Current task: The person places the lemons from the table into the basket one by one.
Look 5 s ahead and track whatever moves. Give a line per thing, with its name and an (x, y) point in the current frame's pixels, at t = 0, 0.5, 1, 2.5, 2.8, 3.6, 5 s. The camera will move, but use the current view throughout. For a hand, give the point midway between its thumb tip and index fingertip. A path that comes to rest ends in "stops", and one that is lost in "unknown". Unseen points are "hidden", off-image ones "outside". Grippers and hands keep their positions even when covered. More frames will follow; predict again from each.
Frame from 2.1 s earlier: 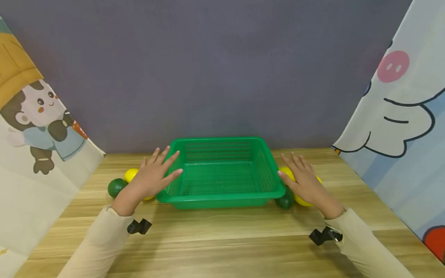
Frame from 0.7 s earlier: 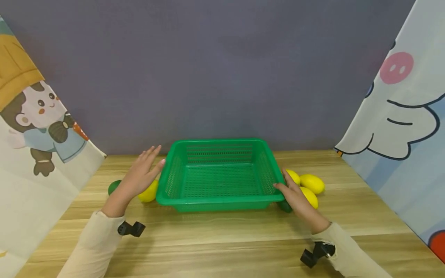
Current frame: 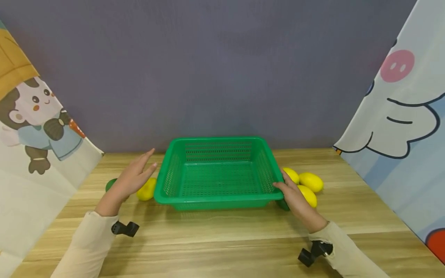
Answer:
yellow lemon: (147, 190) (147, 190) (147, 190) (155, 175) (151, 165) (171, 147) (214, 139)
left hand: (155, 156) (153, 169) (157, 177) (160, 175) (156, 165) (176, 143) (222, 136)

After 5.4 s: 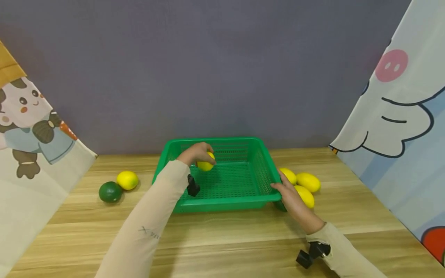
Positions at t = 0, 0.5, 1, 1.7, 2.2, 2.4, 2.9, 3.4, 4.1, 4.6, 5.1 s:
yellow lemon: (205, 161) (203, 169) (205, 172) stops
left hand: (217, 158) (213, 168) (216, 167) (202, 148) (181, 140) (170, 137) (150, 149) (145, 165) (136, 175) (135, 179) (138, 175)

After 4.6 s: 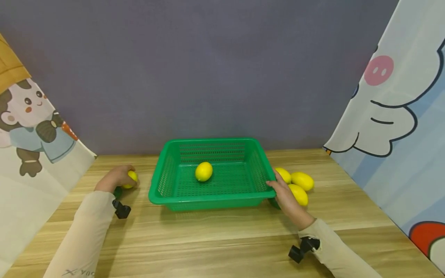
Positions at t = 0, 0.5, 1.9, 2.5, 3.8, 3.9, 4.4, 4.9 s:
yellow lemon: (129, 179) (131, 176) (158, 148) (171, 144) (204, 148) (207, 149) (217, 156) (222, 166)
left hand: (135, 178) (138, 174) (165, 149) (178, 144) (213, 147) (215, 149) (227, 156) (231, 167)

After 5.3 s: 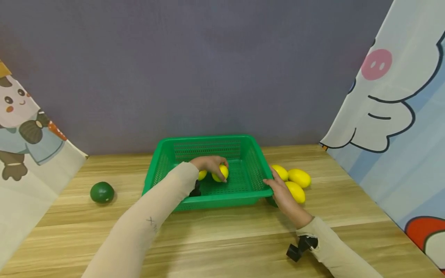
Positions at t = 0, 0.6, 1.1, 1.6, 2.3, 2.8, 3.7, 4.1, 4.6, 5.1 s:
left hand: (229, 175) (230, 178) (230, 176) (231, 167) (224, 154) (214, 147) (179, 139) (157, 143) (133, 158) (125, 167)

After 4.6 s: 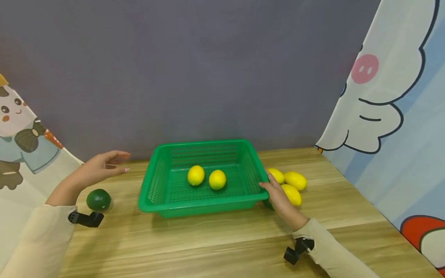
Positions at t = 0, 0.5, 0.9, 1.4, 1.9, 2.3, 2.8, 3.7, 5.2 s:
dark green lime: (99, 200) (99, 200) (99, 200) (99, 200) (99, 200) (100, 199) (100, 199) (111, 179) (146, 152)
left hand: (129, 163) (121, 172) (114, 175) (112, 182) (111, 187) (108, 193) (107, 195) (119, 176) (156, 150)

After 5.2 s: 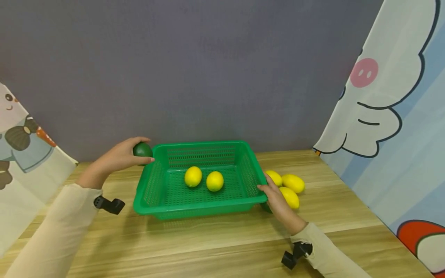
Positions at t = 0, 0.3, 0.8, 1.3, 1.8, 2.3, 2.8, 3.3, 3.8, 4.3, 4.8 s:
dark green lime: (143, 152) (153, 147) (168, 143) (178, 149) (182, 155) (179, 163) (177, 170) (181, 176) (181, 177) (176, 182) (176, 182)
left hand: (152, 150) (163, 145) (177, 142) (187, 149) (191, 156) (189, 164) (189, 173) (191, 179) (193, 179) (190, 174) (184, 160)

